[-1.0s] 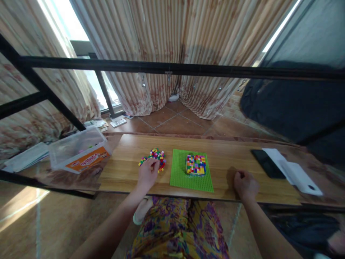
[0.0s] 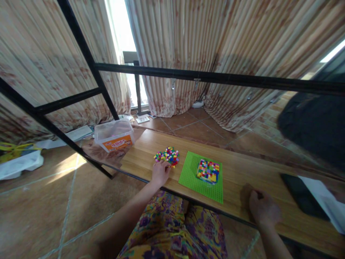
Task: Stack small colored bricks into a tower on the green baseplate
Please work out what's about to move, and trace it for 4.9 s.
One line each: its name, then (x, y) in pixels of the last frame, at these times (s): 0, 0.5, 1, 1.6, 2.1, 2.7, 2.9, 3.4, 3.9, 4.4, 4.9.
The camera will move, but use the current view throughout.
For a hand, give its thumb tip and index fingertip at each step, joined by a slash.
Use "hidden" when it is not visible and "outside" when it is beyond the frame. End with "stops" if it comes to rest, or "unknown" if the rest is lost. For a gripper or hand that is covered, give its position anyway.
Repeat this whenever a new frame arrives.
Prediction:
small yellow brick: hidden (184, 169) (205, 168) hidden hidden hidden hidden hidden hidden hidden hidden
left hand: (168, 168)/(171, 168) (182, 168)/(185, 167) (204, 168)/(208, 170) (211, 170)/(214, 171) (211, 170)/(213, 172) (212, 171)/(215, 173) (211, 171)/(214, 173) (176, 164)/(179, 164) (172, 167)/(173, 167) (191, 167)/(193, 168) (210, 171)/(210, 171)

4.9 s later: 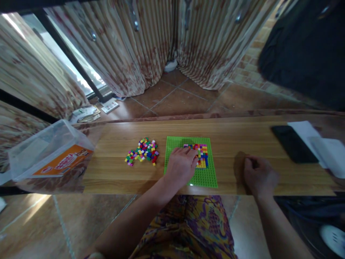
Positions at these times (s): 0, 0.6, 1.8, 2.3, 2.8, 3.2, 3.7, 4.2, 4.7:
small green brick: hidden hidden hidden hidden hidden (160, 156) (188, 142) hidden hidden
left hand: (197, 157)/(197, 157) (193, 157)/(197, 152) (184, 164)/(189, 157) (147, 160)/(150, 155) (149, 161)/(149, 162) (159, 158)/(161, 158) (186, 143)/(191, 143) (191, 143)/(195, 146) (191, 145)/(195, 150)

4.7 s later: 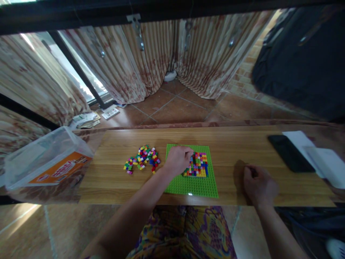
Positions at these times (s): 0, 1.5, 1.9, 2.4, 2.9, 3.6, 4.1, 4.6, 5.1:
small blue brick: hidden hidden (172, 157) (191, 156) (192, 154) hidden hidden (193, 155) (193, 155)
left hand: (191, 153)/(195, 158) (151, 163)/(155, 162) (171, 159)/(174, 157) (187, 157)/(192, 156) (189, 157)/(191, 156) (194, 153)/(197, 155) (194, 153)/(197, 155) (166, 157)/(172, 156) (150, 163)/(154, 160)

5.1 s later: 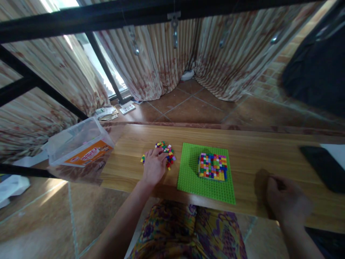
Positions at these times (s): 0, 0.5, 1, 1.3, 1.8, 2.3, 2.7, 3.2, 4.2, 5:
left hand: (165, 158)/(169, 156) (166, 156)/(169, 155) (199, 158)/(204, 159) (207, 158)/(211, 160) (208, 159)/(211, 159) (209, 154)/(211, 152) (211, 155)/(214, 157) (209, 154)/(210, 153) (174, 158)/(175, 158) (209, 163)/(210, 165)

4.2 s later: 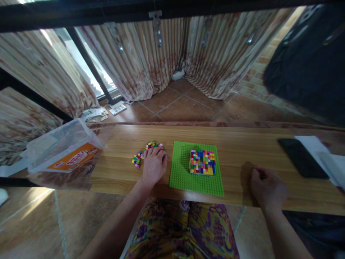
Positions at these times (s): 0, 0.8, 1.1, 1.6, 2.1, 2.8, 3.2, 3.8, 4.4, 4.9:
left hand: (165, 157)/(167, 157) (198, 160)/(200, 161) (201, 159)/(200, 161) (204, 158)/(201, 161) (201, 158)/(201, 160) (202, 159)/(202, 160) (199, 157)/(202, 157) (200, 160)/(201, 163) (191, 163)/(195, 160) (157, 158)/(160, 158)

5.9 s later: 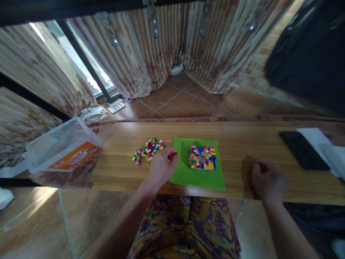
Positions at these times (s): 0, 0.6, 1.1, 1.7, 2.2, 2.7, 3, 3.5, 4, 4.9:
small red brick: (175, 154) (197, 155) (198, 149) hidden hidden hidden hidden hidden hidden hidden
left hand: (174, 155)/(177, 157) (195, 155)/(199, 155) (197, 151)/(199, 154) (196, 152)/(200, 153) (197, 154)/(200, 154) (197, 153)/(201, 154) (165, 152)/(170, 152) (150, 152)/(150, 150) (150, 155)/(153, 152) (155, 165)/(158, 168)

